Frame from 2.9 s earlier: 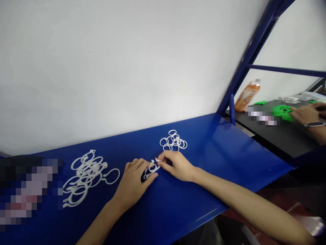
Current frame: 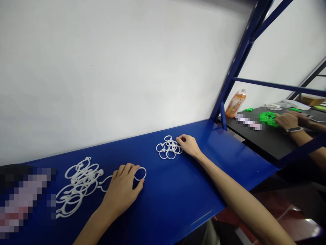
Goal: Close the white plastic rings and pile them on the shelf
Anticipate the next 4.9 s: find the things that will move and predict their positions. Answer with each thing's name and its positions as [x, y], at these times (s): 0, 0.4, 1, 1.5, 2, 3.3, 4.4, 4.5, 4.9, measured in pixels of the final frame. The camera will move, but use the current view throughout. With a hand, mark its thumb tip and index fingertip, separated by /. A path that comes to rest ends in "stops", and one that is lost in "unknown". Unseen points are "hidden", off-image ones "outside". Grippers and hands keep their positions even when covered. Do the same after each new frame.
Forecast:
white plastic ring: [140, 174] [145, 170] [153, 177] [152, 180] [164, 154] hidden hidden hidden hidden
white plastic ring: [107, 184] [107, 184] [107, 184] [107, 184] hidden [136, 171] [157, 187] [157, 186] [159, 164]
left hand: [141, 177]/[141, 168] [146, 176]/[146, 164] [147, 180]/[153, 173] [145, 175]/[143, 172] [139, 170]/[137, 166] [138, 174]/[139, 161] [148, 179]/[151, 188] [148, 177]/[150, 185] [148, 174]/[149, 169]
right hand: [178, 138]/[178, 141] [165, 152]/[165, 151] [154, 174]/[150, 169] [154, 176]/[151, 175] [168, 150]/[165, 150] [181, 136]/[181, 132] [157, 181]/[152, 184] [157, 179]/[151, 181] [161, 157]/[161, 158]

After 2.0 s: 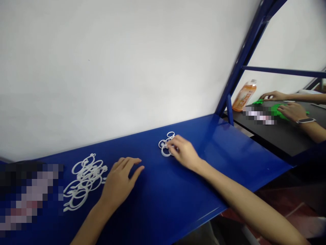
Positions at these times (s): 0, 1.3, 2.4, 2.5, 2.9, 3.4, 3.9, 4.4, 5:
white plastic ring: hidden [138, 168] [160, 184] [160, 183] [161, 161] [179, 133] stops
white plastic ring: hidden hidden hidden hidden hidden hidden [108, 162] [128, 163] [147, 163]
left hand: [141, 167]/[140, 163] [141, 171]/[141, 158] [150, 176]/[154, 184] [150, 174]/[152, 182] [150, 171]/[152, 166] [111, 164]/[107, 159] [116, 165]/[114, 160] [133, 166]/[135, 159] [143, 170]/[146, 169]
right hand: [170, 146]/[168, 147] [185, 132]/[184, 128] [160, 178]/[155, 181] [159, 176]/[154, 178] [163, 154]/[163, 154] [182, 130]/[182, 131] [180, 131]/[179, 130] [181, 132]/[179, 130] [163, 153]/[159, 150]

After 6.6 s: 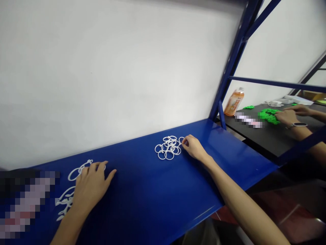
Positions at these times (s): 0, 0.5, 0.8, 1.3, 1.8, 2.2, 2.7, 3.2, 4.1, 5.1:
white plastic ring: [104, 168] [107, 167] [112, 167] [149, 168] [155, 179] [155, 186] [154, 186] [157, 191] [181, 148] [183, 149]
left hand: [113, 168]/[107, 161] [116, 169]/[109, 164] [116, 169]/[114, 170] [143, 175]/[146, 174] [150, 179]/[149, 173] [148, 178]/[147, 184] [149, 178]/[147, 180] [148, 181]/[149, 192] [117, 164]/[110, 159] unknown
right hand: [185, 144]/[183, 144] [185, 145]/[182, 143] [186, 145]/[181, 143] [163, 156]/[163, 153] [153, 175]/[152, 176] [152, 180]/[150, 183] [151, 180]/[150, 181] [155, 185]/[153, 192] [182, 144]/[181, 144] [183, 141]/[184, 143]

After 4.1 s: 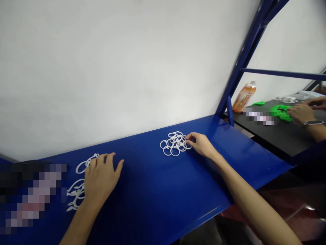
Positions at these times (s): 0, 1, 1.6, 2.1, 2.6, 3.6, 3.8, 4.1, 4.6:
white plastic ring: hidden hidden hidden [110, 156] [117, 164] [152, 174] [156, 171] [158, 180] [157, 174]
right hand: [187, 140]/[186, 141] [189, 137]/[189, 139] [186, 136]/[186, 137] [183, 138]/[183, 139] [183, 137]/[183, 140] [159, 177]/[151, 169] [160, 168]/[155, 166] [158, 175]/[155, 177] [157, 172]/[155, 171]

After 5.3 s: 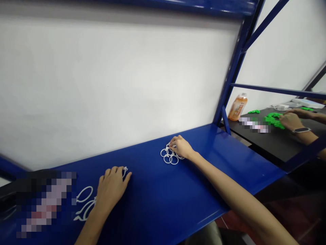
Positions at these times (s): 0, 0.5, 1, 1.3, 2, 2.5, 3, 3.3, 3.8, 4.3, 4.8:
white plastic ring: [122, 173] [128, 172] [155, 181] [158, 183] [159, 181] [160, 182] [182, 153] [183, 155] [185, 158] hidden hidden
left hand: [129, 172]/[123, 169] [132, 172]/[132, 169] [149, 175]/[150, 177] [148, 176]/[151, 181] [152, 178]/[154, 178] [153, 180]/[154, 183] [131, 173]/[135, 165] [133, 175]/[136, 167] [122, 172]/[124, 165] [126, 184]/[127, 180] [129, 170]/[126, 169]
right hand: [171, 148]/[170, 148] [163, 160]/[161, 160] [155, 177]/[155, 176] [155, 179]/[156, 179] [157, 177]/[159, 177] [159, 176]/[158, 176] [182, 151]/[181, 151] [182, 152]/[181, 151] [181, 150]/[181, 150] [168, 165]/[168, 165] [164, 172]/[164, 172]

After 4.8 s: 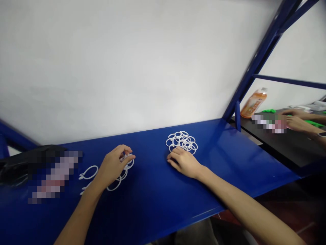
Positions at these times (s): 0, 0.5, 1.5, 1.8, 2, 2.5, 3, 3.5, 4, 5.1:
white plastic ring: hidden hidden [155, 158] [156, 158] [157, 159] [157, 163] [159, 168] [156, 164] [154, 169] [181, 149]
bunch of white plastic rings: [121, 171] [134, 173] [139, 164] [141, 164] [143, 165] [142, 164] [140, 163] [136, 169] [136, 161] [136, 161]
left hand: [134, 155]/[131, 154] [145, 158]/[146, 154] [136, 161]/[141, 151] [152, 166]/[152, 165] [146, 161]/[147, 161] [144, 159]/[141, 160] [139, 156]/[141, 154] [138, 161]/[145, 153] [151, 163]/[150, 161] [156, 169]/[154, 171]
right hand: [169, 161]/[168, 161] [154, 169]/[155, 164] [156, 154]/[156, 154] [157, 154]/[156, 154] [157, 155]/[157, 154] [156, 159]/[154, 158] [155, 162]/[153, 162] [157, 158]/[155, 157] [154, 164]/[154, 165] [181, 147]/[180, 147]

